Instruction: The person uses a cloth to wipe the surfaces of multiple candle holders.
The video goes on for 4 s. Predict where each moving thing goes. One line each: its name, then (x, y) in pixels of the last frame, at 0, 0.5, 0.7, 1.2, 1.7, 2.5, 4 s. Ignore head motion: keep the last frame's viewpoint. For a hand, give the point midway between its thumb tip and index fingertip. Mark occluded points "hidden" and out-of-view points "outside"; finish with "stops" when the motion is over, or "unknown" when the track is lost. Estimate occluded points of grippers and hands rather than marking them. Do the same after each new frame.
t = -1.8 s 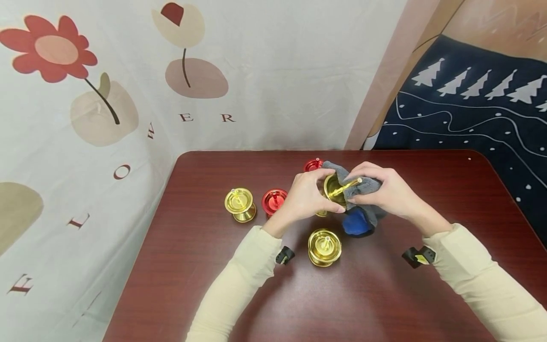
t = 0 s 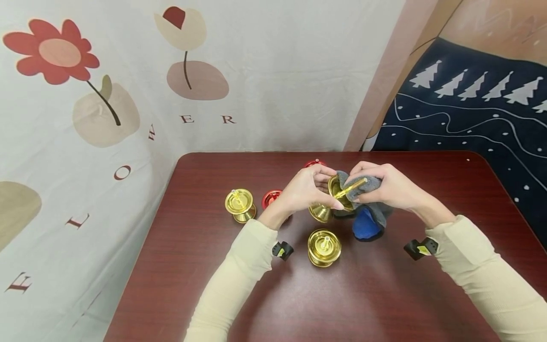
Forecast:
gold candle holder: (334, 196) (336, 196) (335, 196) (333, 196) (331, 191) (330, 190) (324, 185)
gray and blue cloth: (367, 205) (368, 203) (368, 204) (364, 204) (374, 188) (365, 201) (357, 200)
left hand: (332, 191) (333, 190) (333, 189) (331, 190) (323, 183) (326, 181) (320, 176)
right hand: (344, 193) (346, 191) (345, 192) (342, 193) (359, 176) (349, 193) (340, 186)

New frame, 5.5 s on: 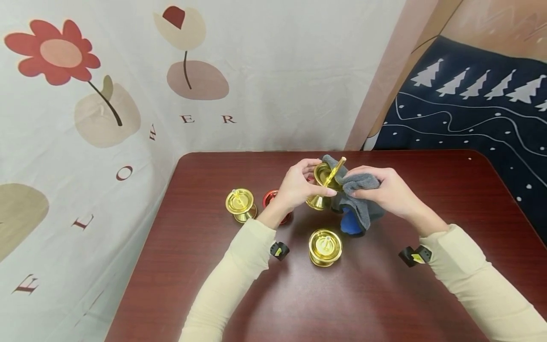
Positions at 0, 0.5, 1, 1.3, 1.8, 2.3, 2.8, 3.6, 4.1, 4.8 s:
gold candle holder: (324, 184) (325, 183) (330, 191) (318, 182) (320, 180) (330, 182) (335, 175) (334, 171) (327, 170) (327, 170)
left hand: (322, 177) (323, 178) (323, 182) (309, 170) (308, 166) (317, 171) (324, 181) (327, 178) (320, 178) (319, 179)
right hand: (340, 184) (336, 189) (346, 178) (356, 174) (352, 177) (342, 176) (346, 169) (344, 168) (341, 169) (337, 180)

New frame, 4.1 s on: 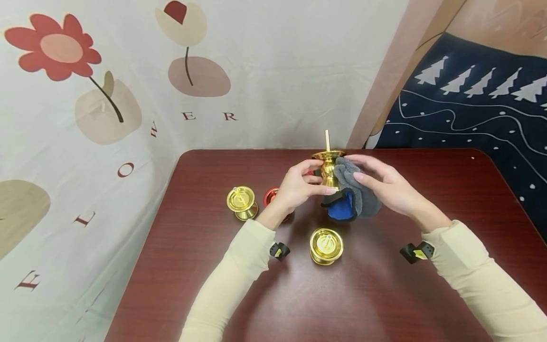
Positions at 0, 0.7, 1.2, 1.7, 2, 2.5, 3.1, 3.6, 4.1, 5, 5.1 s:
right hand: (343, 167) (339, 179) (343, 173) (344, 173) (345, 172) (339, 172) (348, 167) stops

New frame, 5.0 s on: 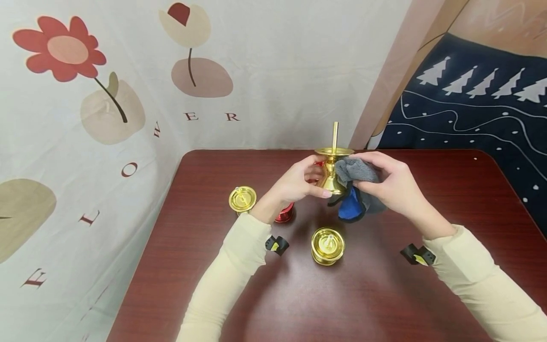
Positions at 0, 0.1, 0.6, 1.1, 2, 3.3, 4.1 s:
gold candle holder: (332, 168) (332, 167) (334, 171) (332, 181) (324, 193) (323, 205) (324, 205)
gray and blue cloth: (358, 187) (359, 187) (360, 190) (361, 197) (385, 197) (391, 209) (391, 211)
left hand: (322, 177) (322, 177) (321, 173) (322, 171) (314, 190) (315, 202) (306, 185)
right hand: (345, 171) (347, 170) (350, 172) (349, 183) (383, 182) (389, 192) (388, 193)

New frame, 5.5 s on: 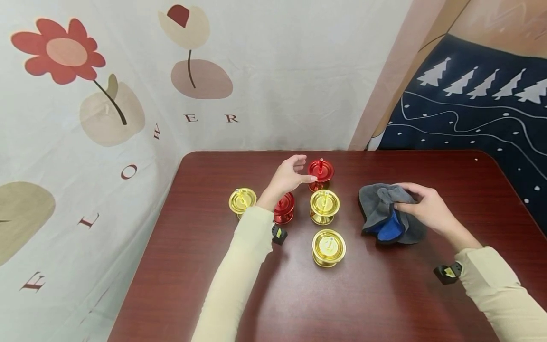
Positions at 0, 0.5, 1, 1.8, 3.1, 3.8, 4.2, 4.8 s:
red candle holder: (320, 173) (320, 173) (321, 174) (320, 173) (341, 169) (335, 175) (334, 178) (335, 182)
gray and blue cloth: (391, 213) (390, 214) (389, 215) (388, 214) (380, 170) (366, 184) (366, 186) (364, 193)
left hand: (304, 167) (311, 167) (311, 170) (310, 170) (335, 167) (332, 173) (333, 176) (336, 182)
right hand: (387, 196) (385, 196) (384, 196) (384, 196) (375, 151) (351, 172) (351, 175) (344, 181)

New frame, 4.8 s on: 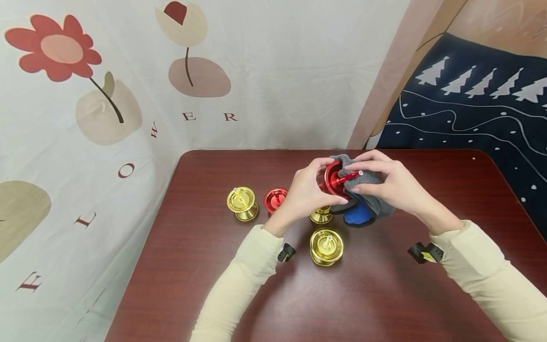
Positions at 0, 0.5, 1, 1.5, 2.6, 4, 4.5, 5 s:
red candle holder: (333, 181) (334, 182) (336, 182) (336, 183) (333, 190) (330, 182) (340, 192) (329, 177)
gray and blue cloth: (362, 192) (363, 196) (369, 193) (377, 183) (365, 193) (366, 196) (373, 188) (362, 199)
left hand: (334, 181) (336, 182) (336, 181) (333, 178) (332, 184) (329, 178) (336, 185) (325, 173)
right hand: (343, 180) (341, 182) (346, 180) (359, 172) (346, 188) (352, 186) (354, 177) (345, 181)

